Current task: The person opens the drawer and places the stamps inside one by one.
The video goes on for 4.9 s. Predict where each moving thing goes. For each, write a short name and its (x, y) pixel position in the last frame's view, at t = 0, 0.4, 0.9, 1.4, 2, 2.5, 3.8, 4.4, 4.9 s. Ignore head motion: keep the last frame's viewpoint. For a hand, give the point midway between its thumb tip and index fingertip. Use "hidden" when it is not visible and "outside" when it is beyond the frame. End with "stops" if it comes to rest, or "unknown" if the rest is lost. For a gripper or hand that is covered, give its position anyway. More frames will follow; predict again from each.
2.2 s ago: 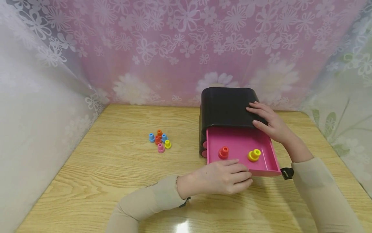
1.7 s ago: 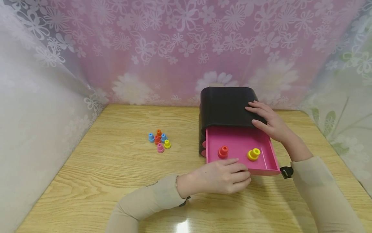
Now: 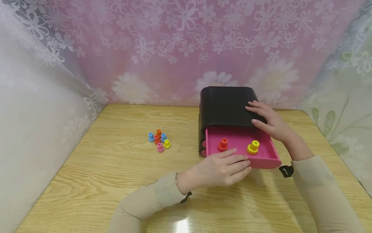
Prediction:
pink drawer with black knob: (241, 147) (240, 144) (239, 141) (238, 139) (237, 136) stops
left hand: (250, 168) (248, 161) (246, 153) (243, 147) (241, 140) (241, 138) (241, 137) (241, 139) (238, 144)

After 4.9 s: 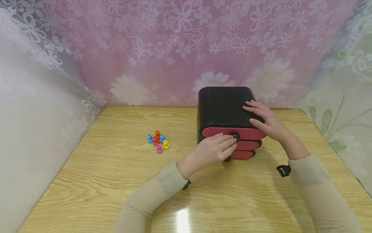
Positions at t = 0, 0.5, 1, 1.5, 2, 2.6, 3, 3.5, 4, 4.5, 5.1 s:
pink drawer with black knob: (239, 145) (239, 145) (239, 145) (235, 145) (234, 145) (234, 146) (232, 149) (233, 152) (234, 156) stops
left hand: (236, 144) (235, 151) (236, 151) (237, 151) (237, 152) (237, 153) (239, 160) (241, 166) (244, 174) (245, 177) (244, 179)

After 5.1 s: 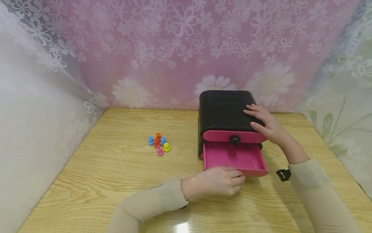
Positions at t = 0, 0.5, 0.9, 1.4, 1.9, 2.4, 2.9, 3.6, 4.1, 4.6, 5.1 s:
left hand: (244, 181) (242, 184) (243, 183) (244, 182) (230, 172) (203, 160) (184, 150) (159, 134) (155, 132) (155, 135) (156, 137)

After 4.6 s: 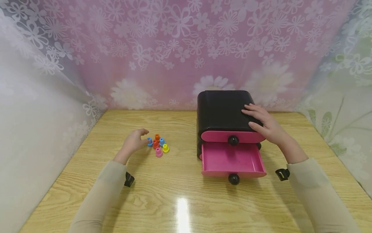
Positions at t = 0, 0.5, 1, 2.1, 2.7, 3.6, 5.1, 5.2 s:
blue stamp: (150, 142) (149, 142) (149, 141) (148, 141) (152, 136) (175, 142) (220, 151) (222, 152)
left hand: (154, 136) (154, 138) (155, 140) (152, 138) (157, 133) (180, 140) (224, 151) (227, 152)

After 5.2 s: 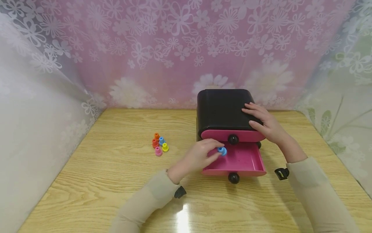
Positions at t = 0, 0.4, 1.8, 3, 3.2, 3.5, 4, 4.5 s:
blue stamp: (223, 151) (234, 155) (249, 162) stops
left hand: (227, 150) (237, 154) (253, 162) (253, 164) (253, 164) (254, 164) (249, 161) (235, 158)

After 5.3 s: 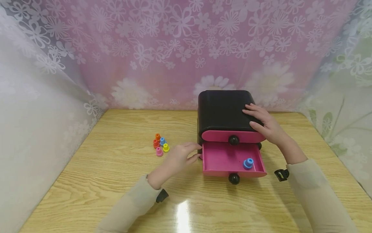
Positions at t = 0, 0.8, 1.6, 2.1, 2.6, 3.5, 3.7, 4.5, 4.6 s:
yellow stamp: (166, 148) (166, 148) (166, 148) (166, 148) (167, 147) (168, 146) (170, 144) (190, 145) (194, 145)
left hand: (204, 151) (177, 142) (170, 141) (171, 145) (171, 146) (172, 145) (175, 144) (194, 144) (198, 144)

